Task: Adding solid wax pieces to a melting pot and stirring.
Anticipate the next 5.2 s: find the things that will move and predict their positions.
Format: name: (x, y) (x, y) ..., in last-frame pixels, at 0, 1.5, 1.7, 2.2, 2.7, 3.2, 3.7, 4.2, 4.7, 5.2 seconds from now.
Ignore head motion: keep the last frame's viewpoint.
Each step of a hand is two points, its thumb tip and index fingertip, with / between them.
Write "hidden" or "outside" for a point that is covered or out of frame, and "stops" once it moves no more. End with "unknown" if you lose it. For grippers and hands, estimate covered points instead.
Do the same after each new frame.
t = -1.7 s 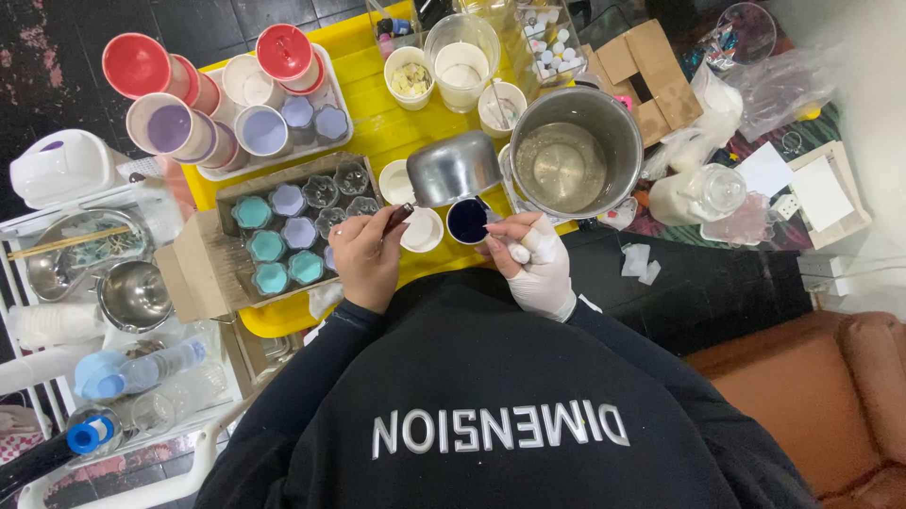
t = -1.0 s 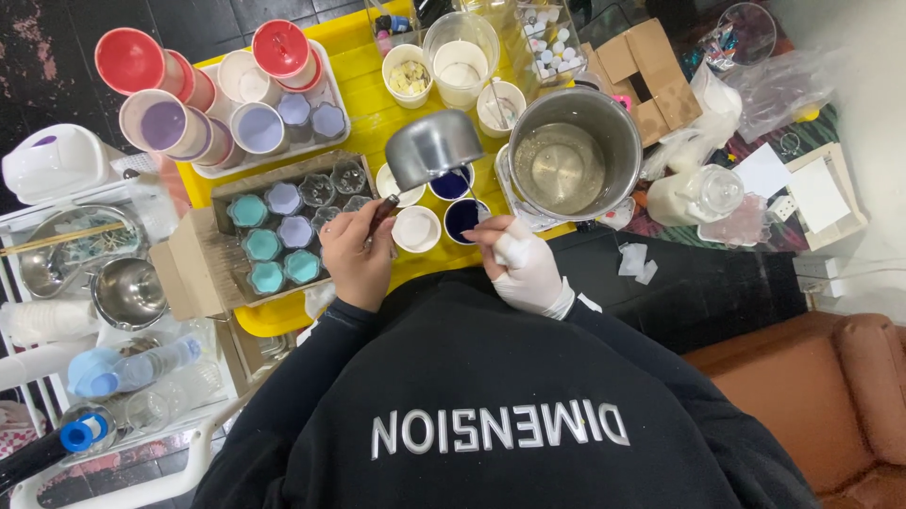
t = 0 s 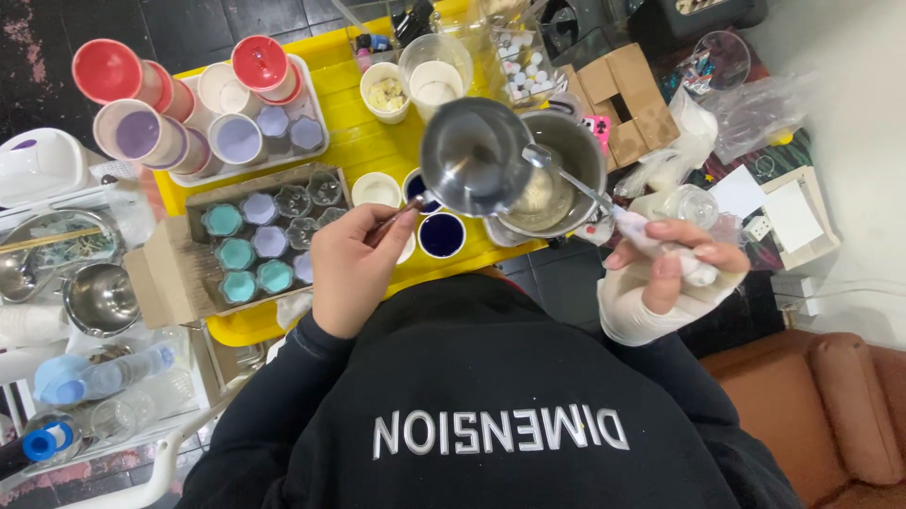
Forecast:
small steel saucepan with wooden handle: (476, 157) (466, 187) stops
metal spoon with white wrapped handle: (612, 209) (485, 225) (492, 216) (516, 213) (521, 199) (517, 199) (514, 205) (525, 197) (530, 210) (507, 189)
faceted glass with lavender wax: (304, 267) (304, 267) (304, 267) (304, 267) (304, 267) (304, 267) (241, 274) (196, 274) (293, 243) (412, 203)
left hand: (410, 216)/(402, 217) (344, 217)/(327, 201) (305, 248)/(277, 236) (315, 259)/(281, 247) (290, 266)/(277, 256) (303, 273)/(277, 269) (306, 274)/(270, 269) (275, 270)/(248, 249) (352, 236)/(355, 208) (421, 206)/(416, 187)
right hand: (667, 254)/(707, 246) (497, 235)/(494, 227) (516, 232)/(516, 222) (538, 228)/(543, 219) (547, 218)/(551, 212) (543, 216)/(547, 208) (537, 221)/(541, 213) (551, 210)/(559, 198) (541, 229)/(551, 217) (529, 193)/(542, 178)

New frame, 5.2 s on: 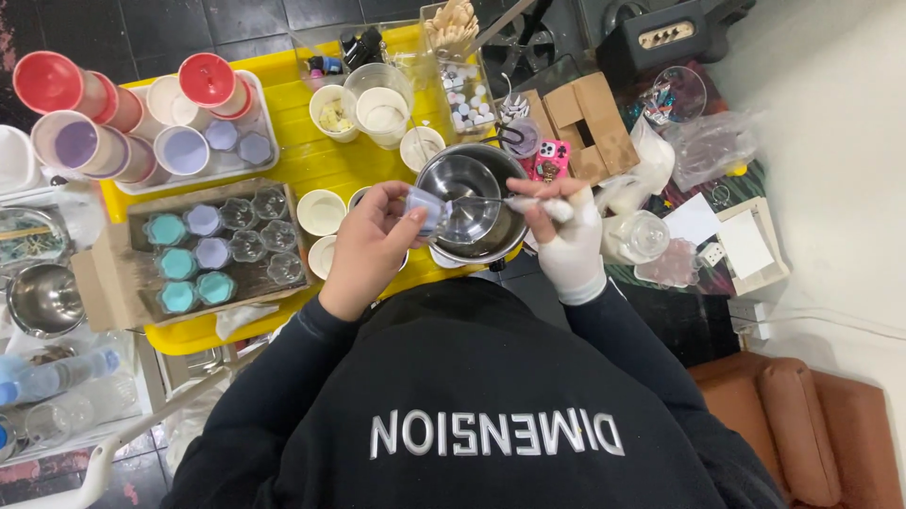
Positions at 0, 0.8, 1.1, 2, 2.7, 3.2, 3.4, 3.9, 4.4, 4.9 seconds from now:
metal spoon with white wrapped handle: (510, 202) (516, 204) (518, 212) (501, 222) (494, 229) stops
faceted glass with lavender wax: (428, 212) (461, 192) (458, 194) (445, 198) (463, 190) (460, 186) (460, 182) (449, 178) (447, 175) (457, 174)
left hand: (419, 211)/(414, 191) (414, 220)/(413, 198) (415, 224)/(415, 203) (422, 226)/(421, 203) (452, 206)/(440, 190) (460, 193)/(451, 186) (457, 189)/(446, 181) (434, 175)/(441, 177) (417, 167)/(441, 173) (442, 175)/(450, 171)
right hand: (529, 208)/(543, 194) (531, 227)/(543, 212) (528, 238)/(544, 235) (509, 262)/(521, 252) (496, 219)/(493, 181) (494, 215)/(476, 190) (490, 214)/(475, 192) (498, 234)/(481, 186) (481, 197)/(482, 186) (469, 200)/(470, 185)

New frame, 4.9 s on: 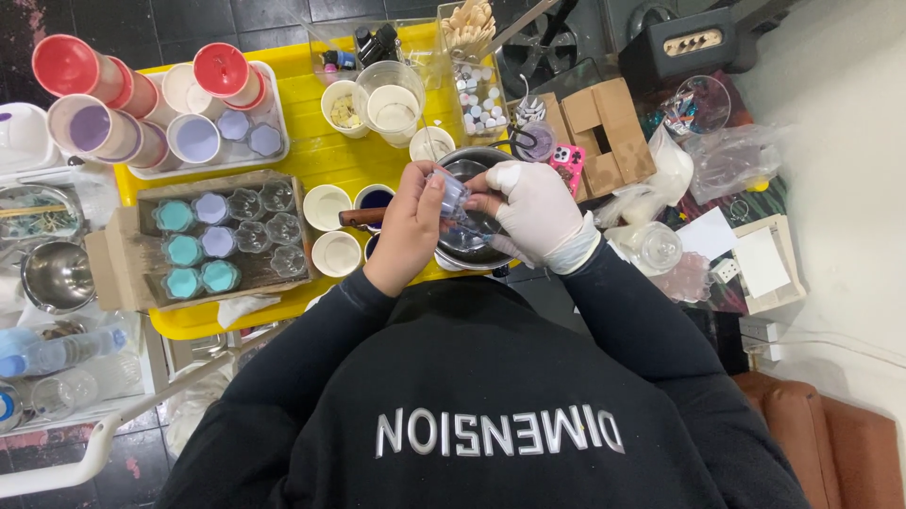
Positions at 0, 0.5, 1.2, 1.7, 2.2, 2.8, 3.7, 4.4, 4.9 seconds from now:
faceted glass with lavender wax: (450, 195) (445, 193) (448, 189) (446, 194) (438, 194) (438, 198) (439, 204) (439, 203) (445, 213)
left hand: (439, 183)/(447, 179) (428, 177)/(440, 173) (424, 174)/(444, 174) (425, 176)/(446, 178) (408, 172)/(437, 178) (407, 177)/(434, 182) (410, 180)/(437, 188) (409, 178)/(440, 192) (424, 182)/(456, 204)
right hand: (468, 207)/(468, 192) (476, 204)/(480, 197) (465, 197)/(471, 189) (470, 207)/(477, 197) (484, 210)/(477, 195) (491, 212)/(489, 201) (487, 214)/(479, 200) (481, 202)/(477, 189) (459, 229)/(453, 204)

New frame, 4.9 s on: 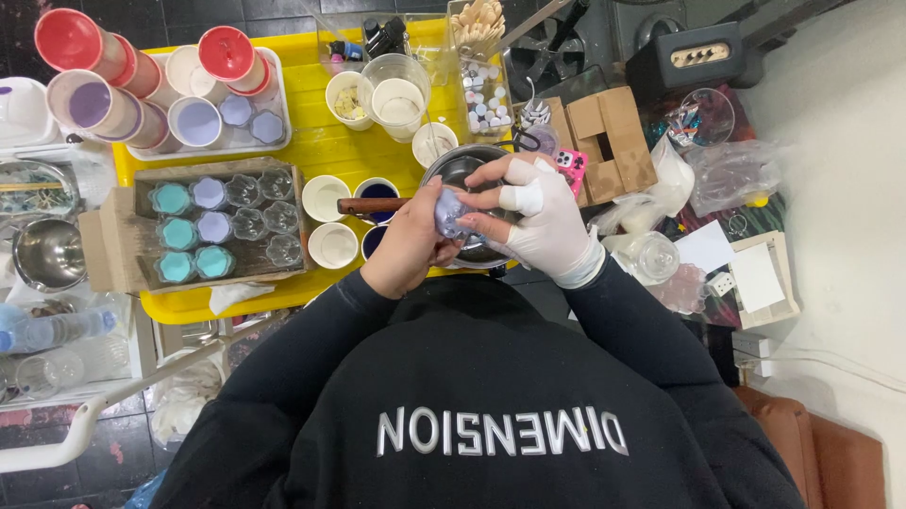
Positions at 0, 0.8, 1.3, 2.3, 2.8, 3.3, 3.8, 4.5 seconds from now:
faceted glass with lavender wax: (453, 212) (459, 203) (465, 204) (460, 209) (463, 212) (458, 212) (432, 214) (400, 198)
left hand: (434, 180)/(464, 204) (430, 178)/(458, 188) (447, 188)/(467, 188) (437, 175)/(474, 202) (441, 177)/(477, 205) (434, 174)/(476, 201) (404, 179)/(451, 202) (368, 171)/(412, 186)
right hand: (468, 229)/(463, 203) (494, 215)/(491, 192) (483, 224)/(486, 208) (483, 228)/(477, 222) (494, 228)/(484, 224) (495, 223)/(503, 204) (576, 169)/(524, 181) (541, 250)/(516, 214)

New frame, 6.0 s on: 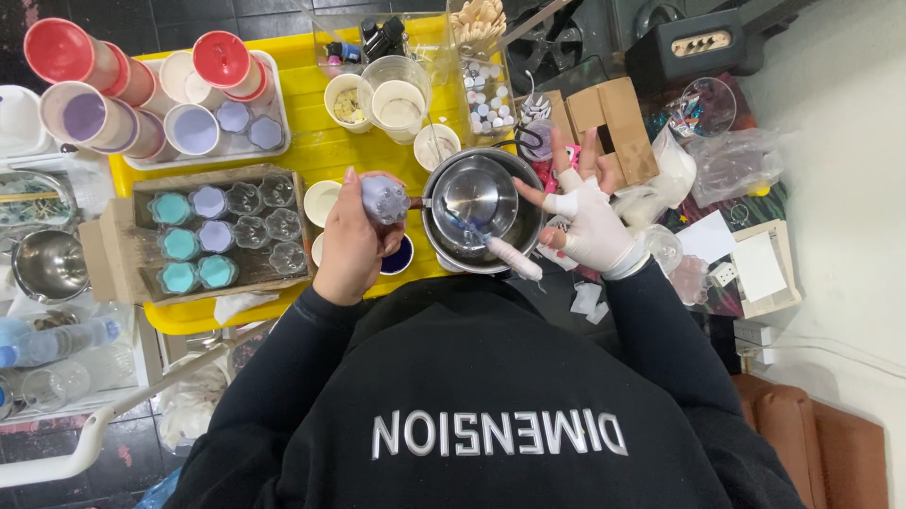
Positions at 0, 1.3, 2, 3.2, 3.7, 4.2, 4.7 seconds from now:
faceted glass with lavender wax: (385, 199) (391, 196) (387, 194) (389, 198) (387, 198) (389, 200) (403, 214)
left hand: (350, 174)/(395, 185) (352, 172)/(400, 179) (349, 170)/(397, 179) (349, 173)/(398, 179) (348, 174)/(397, 182) (350, 176)/(400, 182) (377, 175)/(429, 207)
right hand: (537, 238)/(515, 186) (531, 257)/(528, 180) (516, 244)/(525, 174) (496, 215)/(490, 198) (497, 209)/(513, 201) (487, 206)/(498, 199) (504, 198)/(500, 196)

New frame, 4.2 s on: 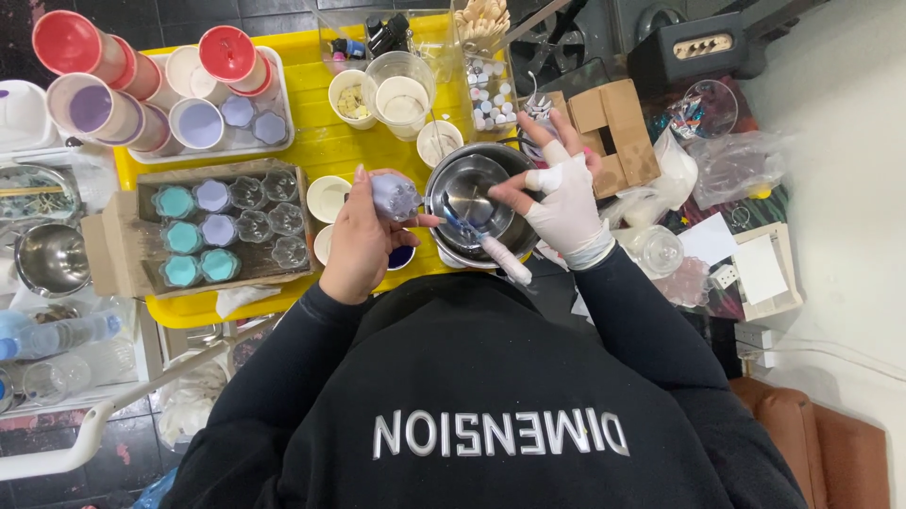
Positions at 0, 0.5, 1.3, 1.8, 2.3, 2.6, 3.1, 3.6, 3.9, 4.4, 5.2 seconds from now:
faceted glass with lavender wax: (395, 197) (410, 210) (458, 204) (462, 206) (466, 217) (467, 217) (457, 207) (464, 215) (463, 215) (456, 216) (447, 216)
left hand: (357, 171)/(406, 179) (384, 171)/(435, 203) (453, 196)/(464, 180) (472, 212)/(461, 184) (468, 204)/(472, 199) (472, 208)/(472, 197) (454, 199)/(452, 184) (490, 243)/(454, 193) (494, 243)/(453, 194) (479, 242)/(448, 197) (465, 242)/(438, 198)
right hand: (493, 203)/(504, 197) (511, 195)/(506, 193) (482, 283)/(481, 197) (499, 221)/(508, 209) (483, 228)/(489, 209) (482, 230)/(492, 213) (507, 211)/(510, 195) (485, 223)/(508, 195) (491, 204)/(517, 179) (520, 194)/(517, 192) (485, 195)/(492, 177)

